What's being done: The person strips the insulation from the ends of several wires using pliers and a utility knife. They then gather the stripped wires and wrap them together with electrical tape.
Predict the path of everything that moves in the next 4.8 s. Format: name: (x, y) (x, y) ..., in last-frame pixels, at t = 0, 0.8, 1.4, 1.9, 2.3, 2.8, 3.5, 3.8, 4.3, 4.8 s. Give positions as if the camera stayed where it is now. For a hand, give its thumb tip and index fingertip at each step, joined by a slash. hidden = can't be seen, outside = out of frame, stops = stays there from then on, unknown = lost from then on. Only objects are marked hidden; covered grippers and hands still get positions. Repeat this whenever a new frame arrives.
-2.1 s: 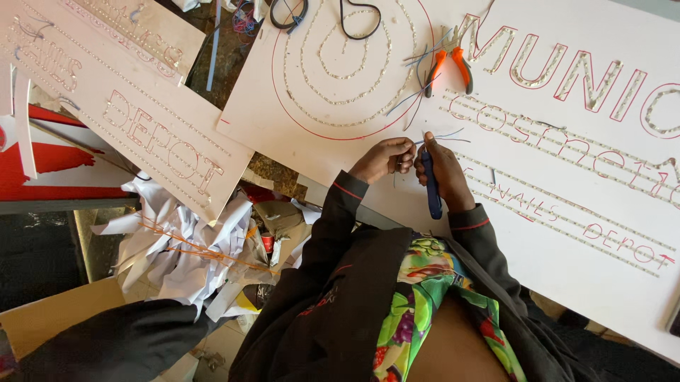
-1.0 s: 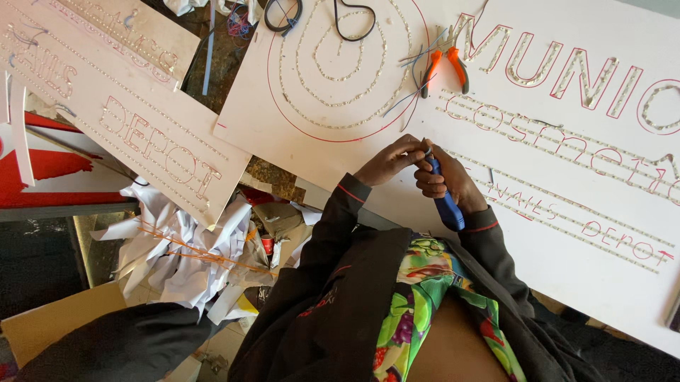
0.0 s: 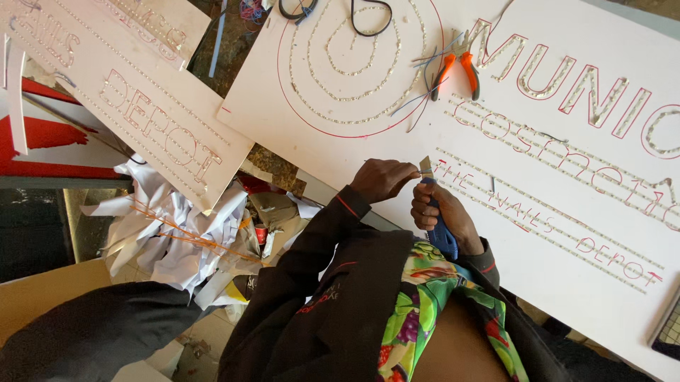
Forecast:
blue utility knife: (437, 212) (461, 173) (475, 139) (470, 142) (465, 135) (472, 149) stops
coiled black cable: (297, 4) (297, 4) (297, 4) (297, 4) outside (345, 49) (401, 150) (404, 152) (420, 164) (420, 167)
long thin blue wire: hidden hidden hidden hidden hidden (345, 48) (401, 150) (405, 154) (408, 151) (414, 155)
short thin blue wire piece: (418, 172) (337, 35) (435, 43) hidden hidden hidden hidden hidden hidden hidden
left hand: (417, 178)/(414, 179) (323, 67)/(333, 69) (441, 46)/(433, 61) (364, 43)/(374, 41) (299, 2)/outside (319, 40)/(325, 32) (377, 129)/(393, 128) (388, 136)/(400, 132) (405, 152)/(415, 143) (411, 161)/(421, 150)
right hand: (418, 188)/(427, 204) (440, 164)/(454, 179) (464, 146)/(473, 146) (460, 146)/(471, 139) (457, 156)/(465, 142) (426, 172)/(427, 167) (440, 156)/(448, 152) (428, 165)/(432, 160) (412, 163)/(412, 159) (417, 165)/(414, 164)

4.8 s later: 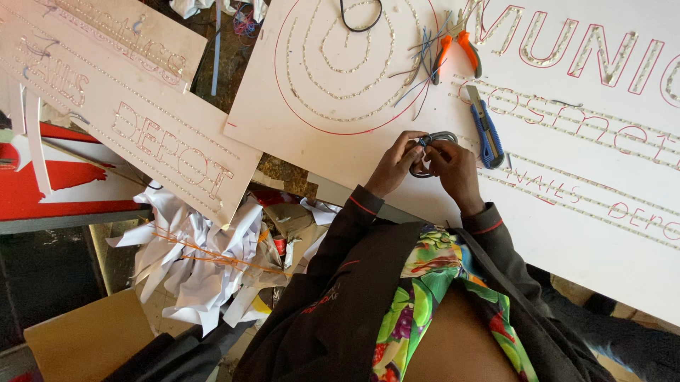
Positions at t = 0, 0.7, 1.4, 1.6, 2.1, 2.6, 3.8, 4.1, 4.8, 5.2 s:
coiled black cable: (431, 153) (429, 154) (424, 153) (424, 156) (426, 148) (429, 148) (419, 159) (423, 154) (420, 171) (420, 164)
long thin blue wire: (424, 141) (421, 146) (417, 145) (415, 155) (434, 138) (413, 157) (416, 141) (421, 136) (424, 149) (414, 157)
left hand: (422, 147)/(430, 135) (418, 141)/(424, 138) (411, 144)/(421, 142) (414, 155)/(417, 152) (421, 153)/(420, 157) (411, 160)/(414, 154) (403, 146)/(413, 142) (422, 153)/(419, 140) (418, 151)/(427, 138) (412, 153)/(417, 139)
right hand: (428, 152)/(425, 151) (428, 151)/(427, 156) (419, 157)/(420, 162) (409, 163)/(414, 161) (429, 154)/(427, 156) (422, 154)/(420, 159) (415, 151)/(421, 162) (418, 149)/(424, 169) (430, 155)/(423, 173) (441, 154)/(432, 152)

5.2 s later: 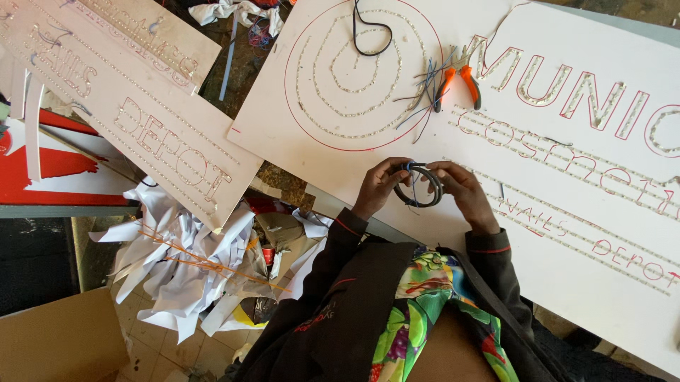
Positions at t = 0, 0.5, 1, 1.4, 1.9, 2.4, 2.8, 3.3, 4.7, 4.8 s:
coiled black cable: (418, 185) (421, 196) (422, 189) (425, 199) (425, 207) (427, 214) (423, 214) (420, 206) (428, 211) (425, 207)
long thin blue wire: (412, 178) (421, 184) (428, 176) (423, 188) (423, 200) (426, 201) (422, 200) (416, 195) (428, 201) (424, 197)
left hand: (411, 174)/(416, 161) (418, 182)/(427, 171) (426, 192)/(428, 179) (430, 199)/(423, 183) (427, 193)/(426, 187) (425, 185)/(432, 186) (422, 184)/(431, 187) (415, 179)/(427, 179) (428, 182)/(442, 180) (426, 179)/(439, 177)

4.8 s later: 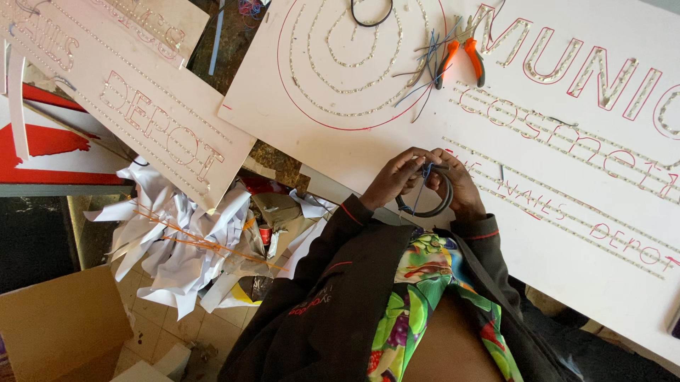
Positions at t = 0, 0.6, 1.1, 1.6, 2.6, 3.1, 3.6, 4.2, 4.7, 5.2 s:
coiled black cable: (424, 191) (418, 188) (421, 190) (420, 192) (417, 169) (410, 166) (398, 143) (413, 155) (403, 154) (406, 168)
long thin blue wire: (423, 180) (415, 181) (419, 179) (420, 179) (414, 161) (408, 163) (401, 126) (408, 151) (401, 149) (406, 163)
left hand: (425, 162)/(439, 159) (425, 159)/(433, 156) (428, 160)/(432, 160) (426, 162)/(428, 167) (405, 148)/(416, 150) (396, 146)/(403, 142) (389, 145)/(392, 128) (393, 146)/(402, 132) (396, 149)/(397, 146) (414, 177)/(412, 160)
right hand: (433, 162)/(429, 163) (427, 169)/(422, 163) (428, 175)/(423, 167) (434, 165)/(427, 164) (434, 161)/(433, 159) (422, 166)/(425, 169) (411, 173)/(412, 173) (420, 174)/(422, 171) (418, 174)/(414, 165) (412, 173)/(413, 166)

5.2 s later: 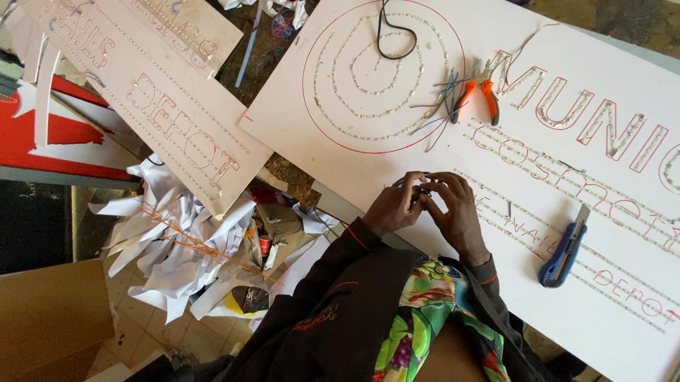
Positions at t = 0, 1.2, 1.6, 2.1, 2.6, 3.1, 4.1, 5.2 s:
coiled black cable: (419, 193) (372, 158) (393, 162) (427, 179) (449, 187) (450, 182) (407, 180) (413, 199)
long thin blue wire: (419, 189) (438, 187) (432, 136) (459, 160) (481, 166) (479, 158) (426, 198) (437, 219)
left hand: (425, 203)/(425, 186) (360, 144)/(365, 143) (376, 154)/(391, 142) (429, 203)/(416, 173) (418, 197)/(426, 195) (435, 196)/(438, 194) (392, 167)/(399, 168) (387, 173)/(381, 198)
right hand: (424, 198)/(425, 192) (499, 195)/(492, 215) (437, 199)/(447, 185) (445, 188)/(431, 189) (471, 183)/(461, 199) (449, 196)/(451, 193) (436, 205)/(432, 195) (462, 221)/(452, 230)

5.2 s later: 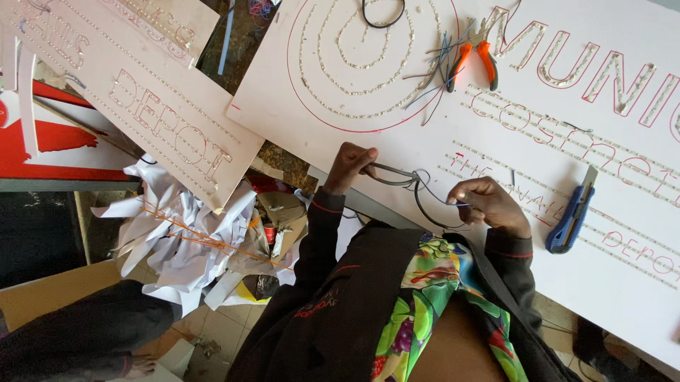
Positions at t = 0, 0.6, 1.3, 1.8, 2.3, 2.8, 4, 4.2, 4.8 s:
coiled black cable: (404, 181) (353, 138) (367, 165) stops
orange-handled pliers: (474, 56) (474, 56) (474, 56) (474, 56) (474, 56) (474, 56) (469, 55) (482, 50) (463, 132)
long thin blue wire: (436, 195) (475, 154) (455, 134) (432, 131) (436, 139) (437, 130) (360, 121) (375, 116) (422, 112)
left hand: (381, 152)/(377, 179) (329, 122)/(338, 126) (408, 151)/(413, 150) (415, 148)/(415, 134) (415, 139)/(425, 143) (427, 136)/(431, 111) (441, 110)/(428, 112) (414, 117)/(417, 117) (449, 123)/(451, 121)
right hand: (462, 195)/(452, 205) (500, 165)/(482, 159) (488, 151)/(473, 137) (416, 173)/(409, 176) (445, 156)/(430, 169) (447, 151)/(431, 160) (455, 57)/(476, 62) (472, 49)/(487, 63) (436, 145)/(443, 142)

